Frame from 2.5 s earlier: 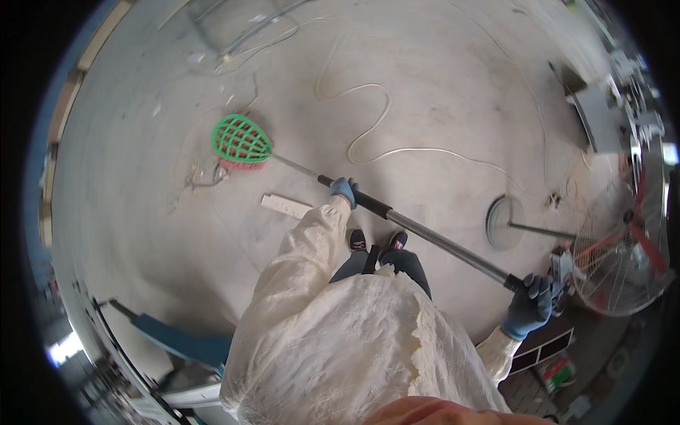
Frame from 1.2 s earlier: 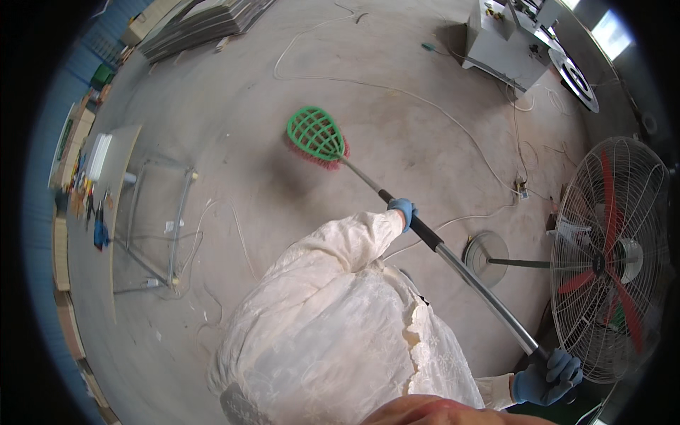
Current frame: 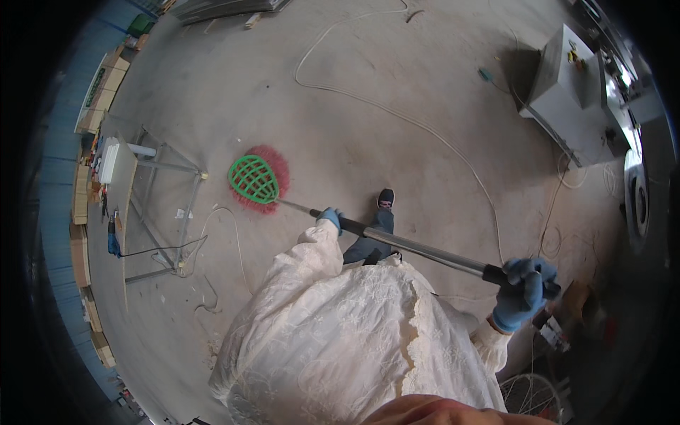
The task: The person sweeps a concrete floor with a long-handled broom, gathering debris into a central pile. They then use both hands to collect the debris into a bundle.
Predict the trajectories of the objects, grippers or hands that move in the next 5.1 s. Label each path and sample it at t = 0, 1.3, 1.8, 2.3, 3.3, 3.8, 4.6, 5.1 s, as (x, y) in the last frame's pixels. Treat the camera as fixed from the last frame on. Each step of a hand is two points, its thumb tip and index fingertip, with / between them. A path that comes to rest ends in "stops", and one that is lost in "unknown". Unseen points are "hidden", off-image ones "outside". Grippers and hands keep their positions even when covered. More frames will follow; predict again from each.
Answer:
long-handled broom with green head and red bristles: (351, 225) (520, 6) outside outside outside outside outside outside
left hand: (330, 207)/(331, 208) (509, 25)/(508, 24) (504, 9)/(504, 8) outside outside outside outside (265, 12)/(266, 12)

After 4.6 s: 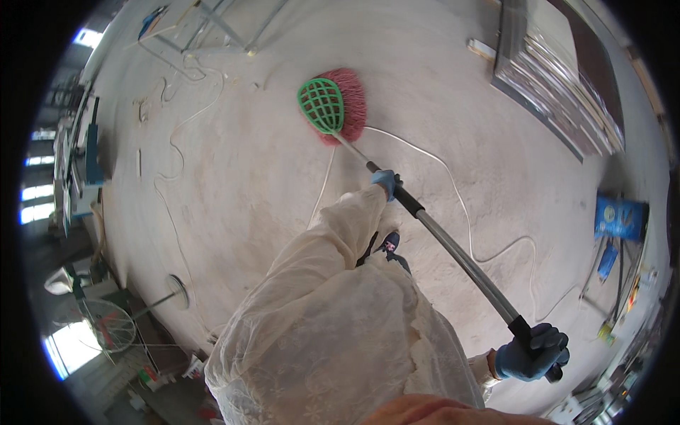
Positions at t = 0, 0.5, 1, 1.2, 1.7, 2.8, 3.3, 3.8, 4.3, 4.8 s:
long-handled broom with green head and red bristles: (406, 200) (332, 81) (385, 19) (379, 6) (265, 23) (285, 108) (276, 92) (267, 61) (267, 44) outside
small pale block: (255, 85) (255, 85) (255, 85) (255, 85) (255, 85) (253, 87) (255, 72) (213, 43) (194, 29) hidden
left hand: (391, 172)/(390, 171) (326, 100)/(329, 100) (391, 44)/(391, 45) (378, 27)/(378, 29) (268, 55)/(268, 58) (257, 89)/(255, 94) (253, 74)/(255, 75) (209, 46)/(212, 46) (191, 32)/(193, 29) outside
right hand: (558, 345)/(547, 351) (542, 43)/(532, 55) unknown

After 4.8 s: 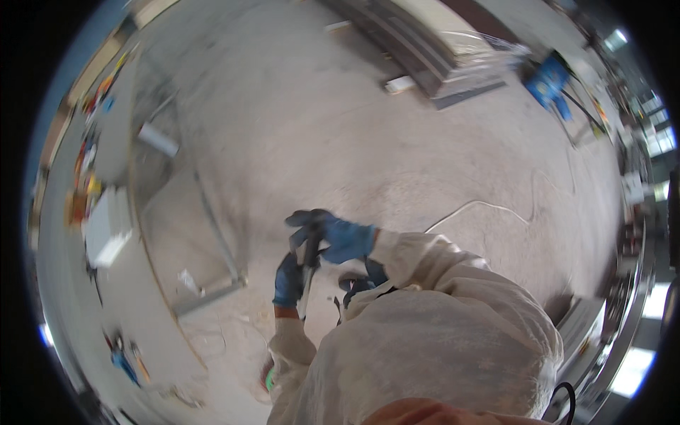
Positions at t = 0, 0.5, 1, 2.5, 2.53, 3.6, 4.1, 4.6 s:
long-handled broom with green head and red bristles: (307, 278) (332, 283) (319, 274) (364, 327) (372, 321) (374, 276) (315, 332) (298, 349)
left hand: (296, 261)/(300, 251) (334, 260)/(346, 264) (323, 248)/(335, 254) (340, 312)/(345, 312) (348, 304)/(354, 305) (357, 261)/(358, 262) (305, 312)/(308, 311) (288, 324)/(291, 323)
right hand: (326, 260)/(301, 240) (354, 254)/(352, 248) (553, 170)/(547, 167) (468, 211)/(467, 209) (487, 182)/(485, 187) (497, 165)/(492, 162) (431, 253)/(431, 251) (394, 310)/(386, 310)

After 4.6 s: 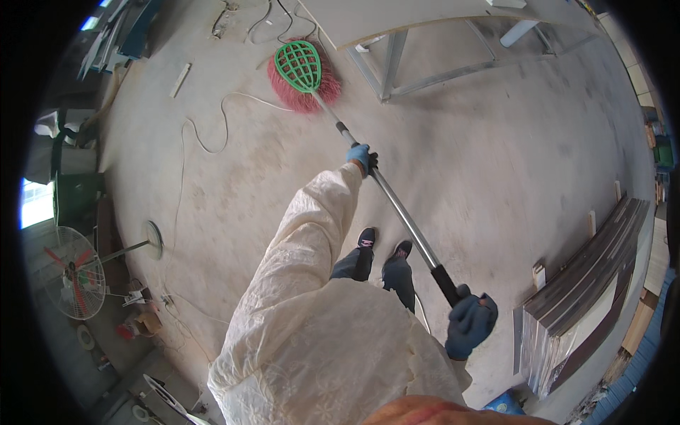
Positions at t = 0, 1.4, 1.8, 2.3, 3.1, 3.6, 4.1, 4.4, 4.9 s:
long-handled broom with green head and red bristles: (368, 166) (236, 59) (217, 113) (197, 59) (190, 67) (189, 56) (193, 36) (185, 58) (159, 117)
left hand: (369, 147)/(368, 150) (261, 65)/(260, 67) (244, 114)/(244, 116) (225, 62)/(225, 62) (220, 78)/(220, 80) (217, 61)/(218, 60) (227, 44)/(227, 44) (213, 62)/(212, 63) (178, 122)/(180, 123)
right hand: (483, 311)/(484, 303) (245, 124)/(243, 122) (193, 243)/(193, 247) (156, 133)/(162, 128) (115, 141)/(115, 147) (131, 138)/(135, 129) (135, 89)/(138, 82) (126, 146)/(129, 141) (78, 251)/(86, 247)

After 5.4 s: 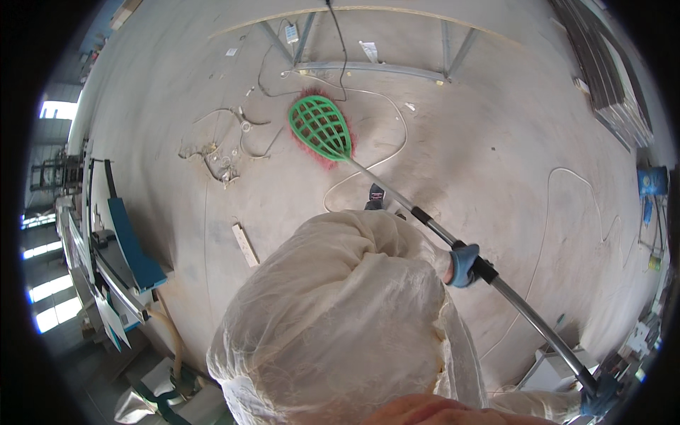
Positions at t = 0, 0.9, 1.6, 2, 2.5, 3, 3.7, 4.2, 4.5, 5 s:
long-handled broom with green head and red bristles: (473, 261) (495, 240) (497, 208) (480, 181) (461, 157) (421, 128) (401, 106) (418, 144) (464, 177) (514, 266)
left hand: (480, 254)/(484, 258) (497, 234)/(498, 236) (485, 192)/(486, 195) (462, 163)/(460, 164) (440, 142)/(439, 146) (411, 125)/(409, 129) (388, 106)/(388, 112) (416, 139)/(420, 147) (462, 168)/(464, 177) (518, 250)/(514, 259)
right hand: (609, 372)/(600, 367) (583, 396)/(579, 391) (618, 343)/(616, 339) (621, 329)/(620, 320) (587, 315)/(583, 306) (521, 245)/(517, 238) (479, 188)/(476, 183) (493, 256)/(490, 246) (544, 310)/(544, 297) (596, 411)/(594, 406)

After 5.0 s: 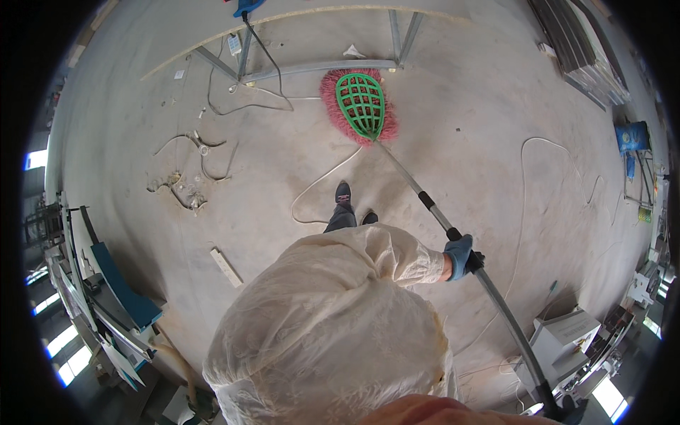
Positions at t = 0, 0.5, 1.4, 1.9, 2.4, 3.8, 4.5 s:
long-handled broom with green head and red bristles: (467, 255) (436, 279) (341, 299) (307, 318) (407, 371) (371, 318) (210, 239)
left hand: (471, 237)/(470, 245) (436, 264)/(440, 269) (344, 280)/(353, 290) (276, 261)/(282, 268) (397, 305)/(394, 309) (353, 254)/(351, 261) (217, 211)/(219, 213)
right hand: (582, 400)/(582, 391) (603, 364)/(618, 352) outside outside outside outside (338, 351)/(341, 341)

